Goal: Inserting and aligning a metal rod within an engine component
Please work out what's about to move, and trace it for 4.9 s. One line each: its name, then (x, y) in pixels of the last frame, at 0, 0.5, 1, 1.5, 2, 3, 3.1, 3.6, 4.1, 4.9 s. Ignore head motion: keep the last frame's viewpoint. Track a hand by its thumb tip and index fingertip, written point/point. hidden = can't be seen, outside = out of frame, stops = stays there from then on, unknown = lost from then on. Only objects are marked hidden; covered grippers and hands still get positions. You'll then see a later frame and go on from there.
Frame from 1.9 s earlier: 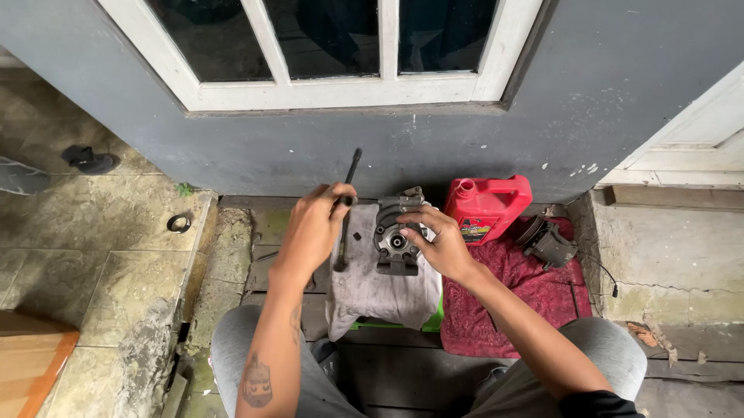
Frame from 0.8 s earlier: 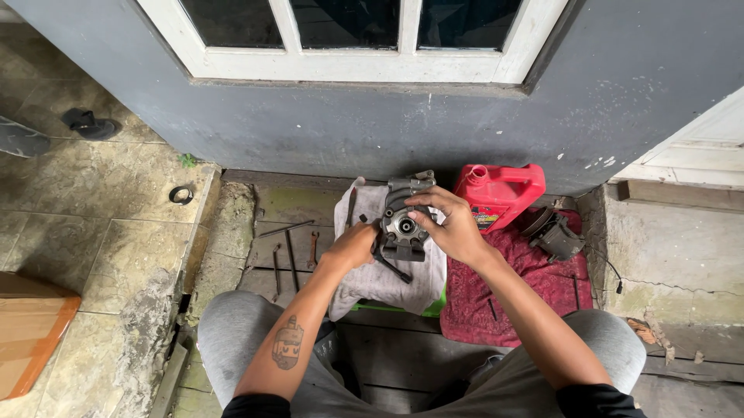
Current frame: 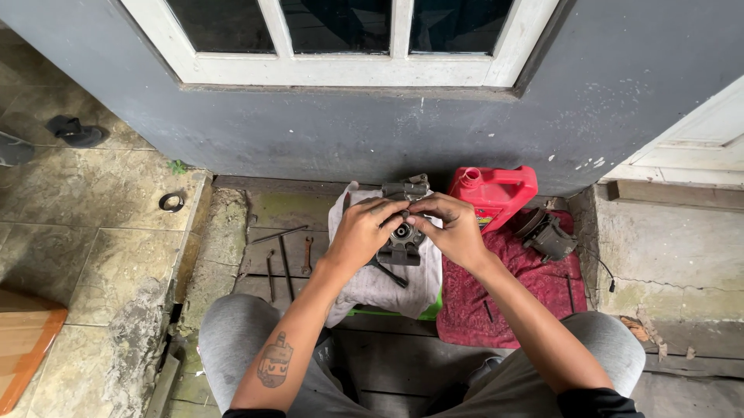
long thin metal bolt: (407, 214) (407, 214) (408, 190) (428, 190) (441, 194) (436, 201) (438, 211) (444, 222) (440, 215) (438, 219)
left hand: (400, 219)/(410, 206) (403, 219)/(408, 211) (381, 192)/(374, 177) (390, 193)/(382, 173) (401, 182)/(393, 176) (427, 209)/(413, 185) (441, 219)/(434, 199) (448, 224)/(450, 219) (439, 219)/(439, 213) (440, 222)/(438, 216)
right hand: (408, 220)/(409, 209) (410, 219)/(405, 205) (436, 202)/(435, 191) (473, 202)/(475, 194) (486, 203)/(486, 188) (447, 207)/(447, 197) (440, 213)/(439, 201) (433, 213)/(429, 204) (447, 202)/(437, 193) (436, 208)/(432, 201)

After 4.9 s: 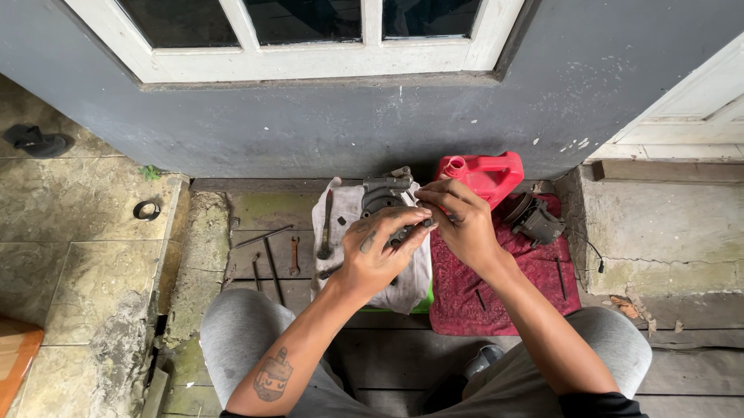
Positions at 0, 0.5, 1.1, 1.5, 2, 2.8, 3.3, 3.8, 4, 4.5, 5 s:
long thin metal bolt: (424, 215) (423, 212) (423, 213) (431, 188) (425, 202) (418, 220) (420, 187) (418, 207) (425, 216) (429, 215) (433, 200)
left hand: (426, 219)/(423, 213) (429, 221)/(424, 215) (429, 220)/(425, 213) (393, 187)/(389, 172) (399, 208)/(405, 198) (408, 208)/(413, 203) (383, 189)/(377, 166) (415, 220)/(414, 190) (422, 224)/(420, 197) (431, 224)/(420, 192) (410, 214)/(412, 206)
right hand: (421, 203)/(417, 196) (424, 200)/(411, 192) (419, 202)/(416, 196) (443, 194)/(447, 186) (433, 211)/(440, 199) (418, 233)/(421, 223) (452, 196)/(457, 187) (417, 214)/(416, 201) (415, 217)/(411, 209) (422, 218)/(424, 207) (453, 200)/(454, 191)

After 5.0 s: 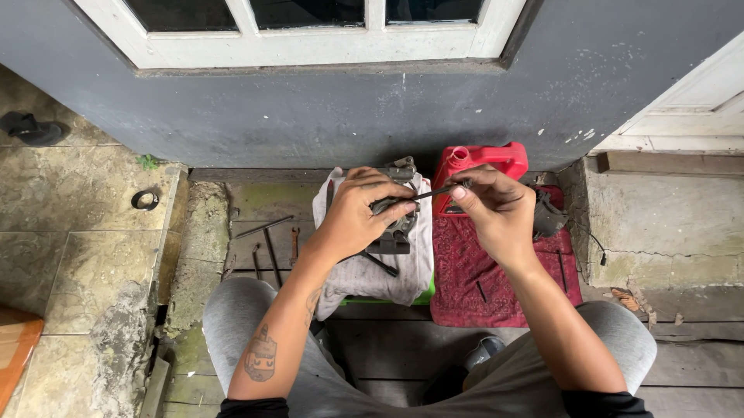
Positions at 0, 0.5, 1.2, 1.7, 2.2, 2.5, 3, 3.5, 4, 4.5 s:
long thin metal bolt: (435, 192) (430, 189) (421, 195) (413, 197) (406, 198) (406, 198) (389, 188) (387, 186) stops
left hand: (411, 205)/(413, 197) (404, 201)/(405, 194) (409, 206)/(415, 184) (407, 203)/(413, 199) (395, 200)/(401, 200) (396, 200)/(402, 199) (378, 187)/(383, 188) (375, 182)/(380, 181) (376, 183)/(380, 182) (370, 181)/(374, 179)
right hand: (454, 192)/(456, 183) (452, 194)/(459, 173) (413, 204)/(418, 192) (402, 198)/(399, 192) (397, 200)/(393, 190) (397, 201)/(394, 189) (393, 201)/(391, 182) (395, 200)/(392, 178) (398, 196)/(400, 186) (402, 192)/(401, 184)

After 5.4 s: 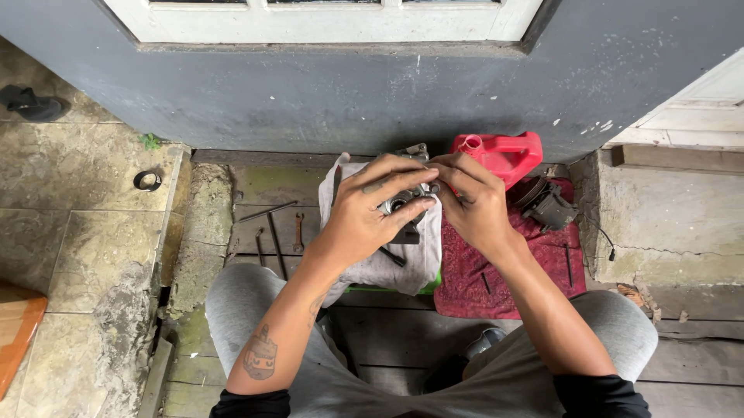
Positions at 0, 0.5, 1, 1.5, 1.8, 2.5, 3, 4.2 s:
long thin metal bolt: (431, 188) (424, 188) (439, 175) (430, 174) (412, 173) (419, 179) (422, 160) (424, 173)
left hand: (433, 199)/(435, 179) (421, 185)/(422, 172) (410, 187)/(409, 171) (407, 185)/(404, 173) (397, 190)/(390, 176) (427, 207)/(426, 200) (398, 167)/(389, 159) (392, 170)/(399, 151)
right hand: (433, 176)/(425, 168) (420, 189)/(422, 178) (446, 182)/(469, 148) (455, 184)/(468, 170) (448, 177)/(451, 163) (421, 172)/(417, 165) (454, 167)/(456, 156) (450, 175)/(456, 169)

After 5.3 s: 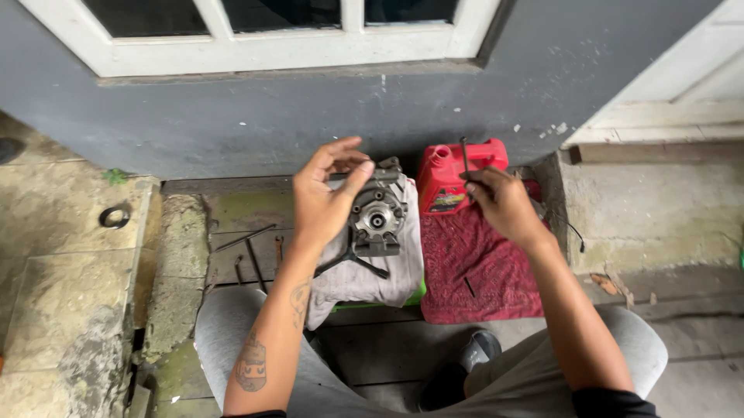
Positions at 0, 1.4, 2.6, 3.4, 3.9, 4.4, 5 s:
black Y-shaped socket wrench: (350, 255) (350, 255) (350, 255) (350, 255) (350, 255) (350, 255) (330, 280)
long thin metal bolt: (466, 166) (540, 249) (538, 281) stops
left hand: (372, 167)/(360, 139) (266, 189)/(265, 190) (305, 178)/(298, 150) (333, 232)/(337, 190) (332, 232)/(326, 189) (314, 234)/(291, 212) (330, 269)/(322, 249)
right hand: (467, 189)/(467, 181) (550, 264)/(547, 266) (525, 180)/(531, 191) (375, 268)/(376, 219) (383, 247)/(377, 233) (386, 240)/(385, 235) (390, 235)/(384, 224)

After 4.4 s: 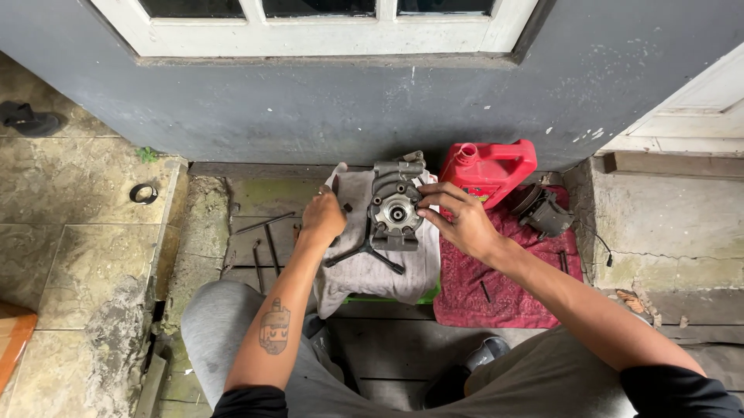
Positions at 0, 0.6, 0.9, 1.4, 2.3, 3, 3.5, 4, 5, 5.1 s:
black Y-shaped socket wrench: (366, 247) (365, 246) (366, 244) (313, 232) (405, 207) (410, 211) (409, 211) (412, 207) (419, 220) (417, 223)
left hand: (345, 213)/(324, 193) (361, 243)/(354, 225) (359, 246)/(361, 212) (304, 242)/(318, 228) (389, 224)/(400, 205) (392, 229)/(403, 202) (401, 225)/(408, 203) (401, 218)/(409, 202) (419, 234)/(425, 180) (412, 235)/(419, 187)
right hand: (421, 210)/(421, 206) (425, 205)/(421, 195) (431, 200)/(426, 188) (441, 192)/(437, 186) (429, 211)/(423, 201) (422, 216)/(416, 209) (422, 217)/(418, 217) (421, 216)/(417, 215) (416, 222)/(414, 218) (416, 220)/(415, 216)

